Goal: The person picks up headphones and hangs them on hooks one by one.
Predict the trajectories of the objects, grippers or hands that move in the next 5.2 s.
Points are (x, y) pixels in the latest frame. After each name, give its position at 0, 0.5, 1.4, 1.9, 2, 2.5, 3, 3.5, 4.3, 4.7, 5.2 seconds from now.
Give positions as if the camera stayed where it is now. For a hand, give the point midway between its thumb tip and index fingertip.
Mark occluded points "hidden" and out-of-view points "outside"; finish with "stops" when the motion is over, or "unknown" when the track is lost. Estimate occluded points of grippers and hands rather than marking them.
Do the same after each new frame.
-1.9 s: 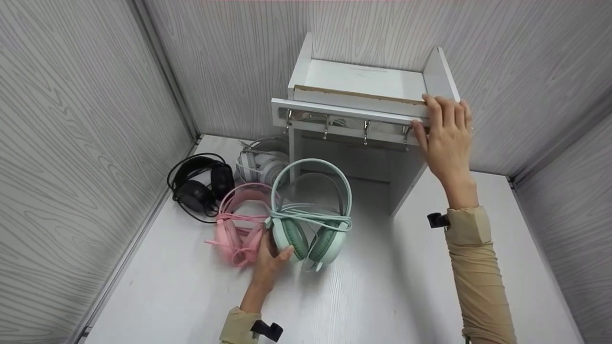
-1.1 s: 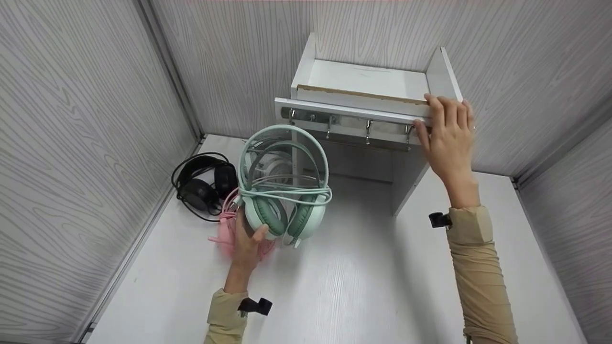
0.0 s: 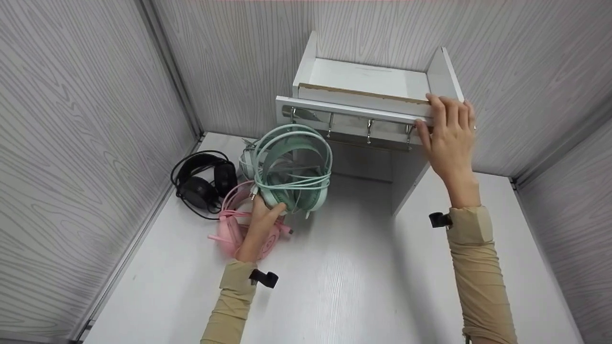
left hand: (271, 190) (273, 183) (268, 180) (258, 181) (257, 181) (242, 184) (212, 185) (208, 200) (221, 201) (225, 204) (218, 206)

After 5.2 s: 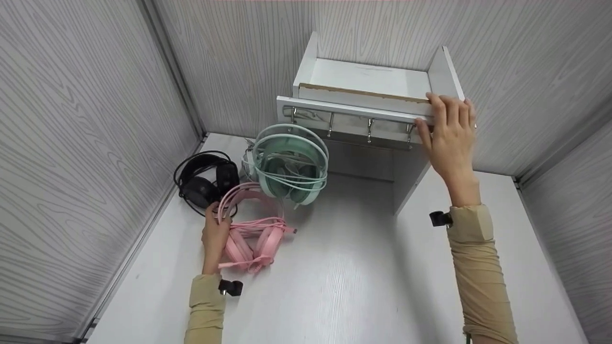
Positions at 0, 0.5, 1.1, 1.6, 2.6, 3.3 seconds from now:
pink headphones: (251, 227) (247, 230) (232, 232) (225, 233) (258, 222) (286, 211)
left hand: (220, 205) (217, 212) (199, 216) (183, 213) (214, 196) (245, 185)

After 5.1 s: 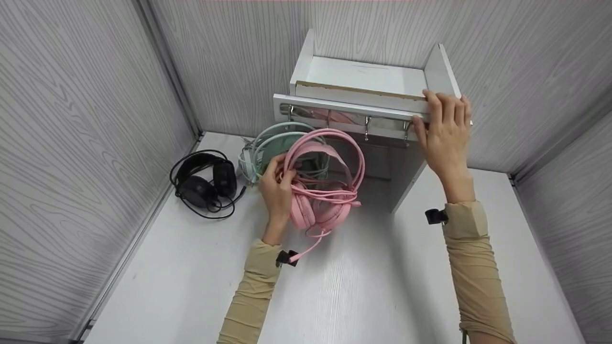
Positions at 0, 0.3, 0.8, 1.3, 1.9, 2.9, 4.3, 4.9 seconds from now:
left hand: (288, 159) (292, 162) (300, 166) (301, 167) (275, 166) (189, 172) (186, 180) (184, 182)

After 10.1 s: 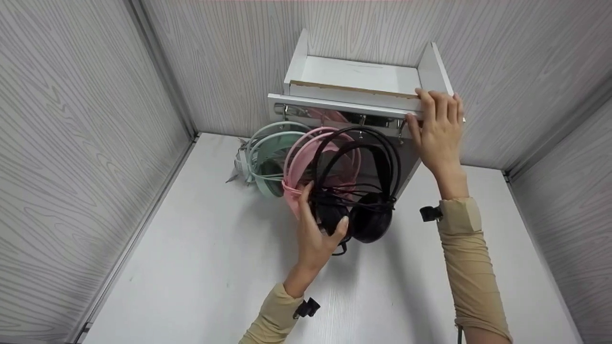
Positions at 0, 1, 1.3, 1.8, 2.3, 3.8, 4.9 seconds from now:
left hand: (326, 196) (346, 201) (346, 203) (349, 208) (351, 207) (247, 168) (224, 147)

